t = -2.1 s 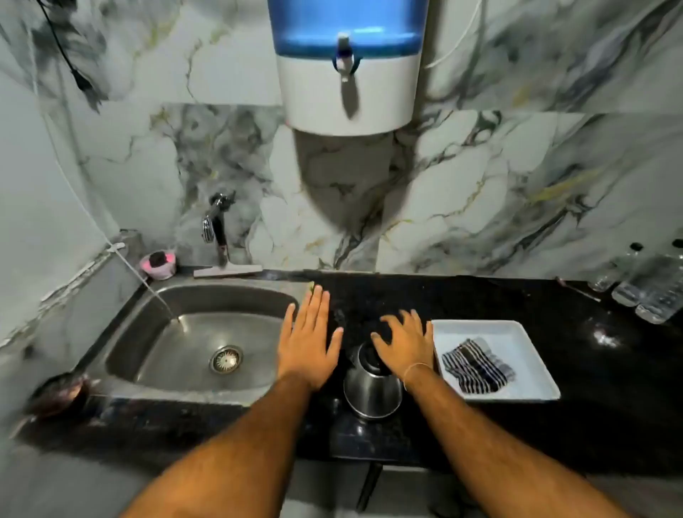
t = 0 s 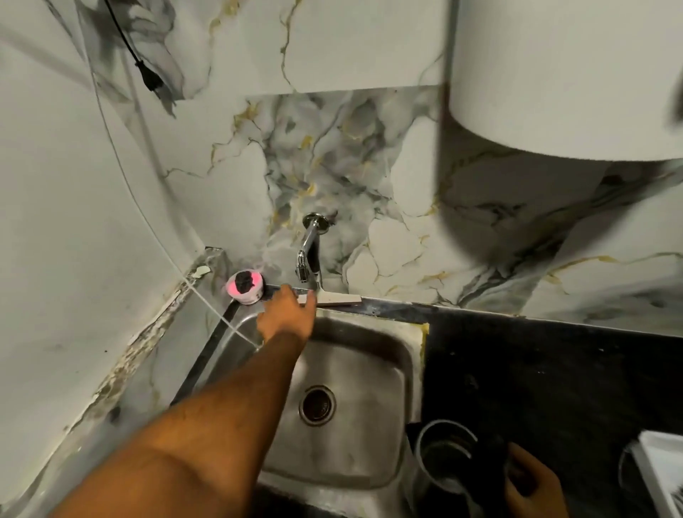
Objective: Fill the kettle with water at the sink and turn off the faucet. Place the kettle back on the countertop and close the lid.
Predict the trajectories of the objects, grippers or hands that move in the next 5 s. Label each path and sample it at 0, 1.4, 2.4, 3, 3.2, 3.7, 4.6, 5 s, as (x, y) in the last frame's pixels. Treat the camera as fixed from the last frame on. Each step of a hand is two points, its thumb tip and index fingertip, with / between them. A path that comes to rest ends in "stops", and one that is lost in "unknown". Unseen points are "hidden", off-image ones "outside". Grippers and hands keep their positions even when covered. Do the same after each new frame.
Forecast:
steel kettle with black lid and handle: (448, 475) (297, 312) (297, 305) (297, 305) (298, 306) (296, 303) (358, 362) (483, 461)
left hand: (312, 292)/(293, 300) (305, 273)/(308, 271) (301, 277)/(308, 271) (303, 271)/(312, 270) (304, 272)/(312, 272) (307, 272)/(306, 270) (324, 318)/(318, 291) (426, 403)/(418, 363)
right hand: (482, 431)/(481, 430) (323, 301)/(340, 310) (321, 290)/(338, 298) (320, 289)/(337, 299) (321, 289)/(337, 298) (319, 286)/(336, 295) (398, 351)/(414, 371) (542, 435)/(564, 480)

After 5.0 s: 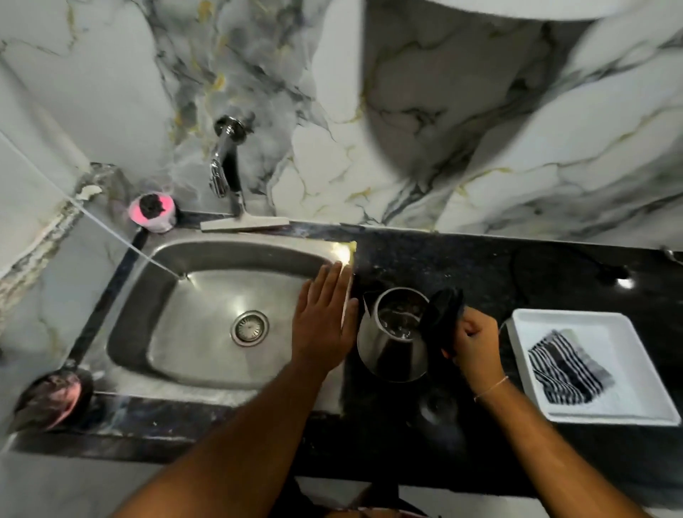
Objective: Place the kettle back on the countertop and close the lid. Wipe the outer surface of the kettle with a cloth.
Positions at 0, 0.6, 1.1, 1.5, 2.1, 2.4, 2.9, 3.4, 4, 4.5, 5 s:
steel kettle with black lid and handle: (397, 336) (486, 401) (477, 408) (472, 407) (468, 410) (475, 420) (481, 421) (476, 419) (464, 411) (459, 414) (464, 413)
black and white striped cloth: (568, 368) (568, 368) (568, 368) (568, 368) (568, 368) (568, 368) (553, 354) (601, 387) (482, 431) (486, 436) (490, 441)
left hand: (350, 299)/(344, 267) (397, 350)/(389, 316) (392, 360)/(384, 327) (389, 359)/(381, 324) (452, 344)/(448, 306) (515, 361)/(513, 322) (527, 376)/(521, 347) (528, 378)/(511, 362) (517, 364)/(502, 369) (512, 360)/(500, 371) (511, 359)/(496, 370)
right hand: (445, 310)/(458, 339) (521, 382)/(524, 390) (505, 399)/(512, 397) (500, 395)/(492, 369) (468, 396)/(479, 372) (494, 391)/(491, 378) (551, 386)/(572, 353) (643, 388)/(636, 384) (480, 426)/(482, 433) unknown

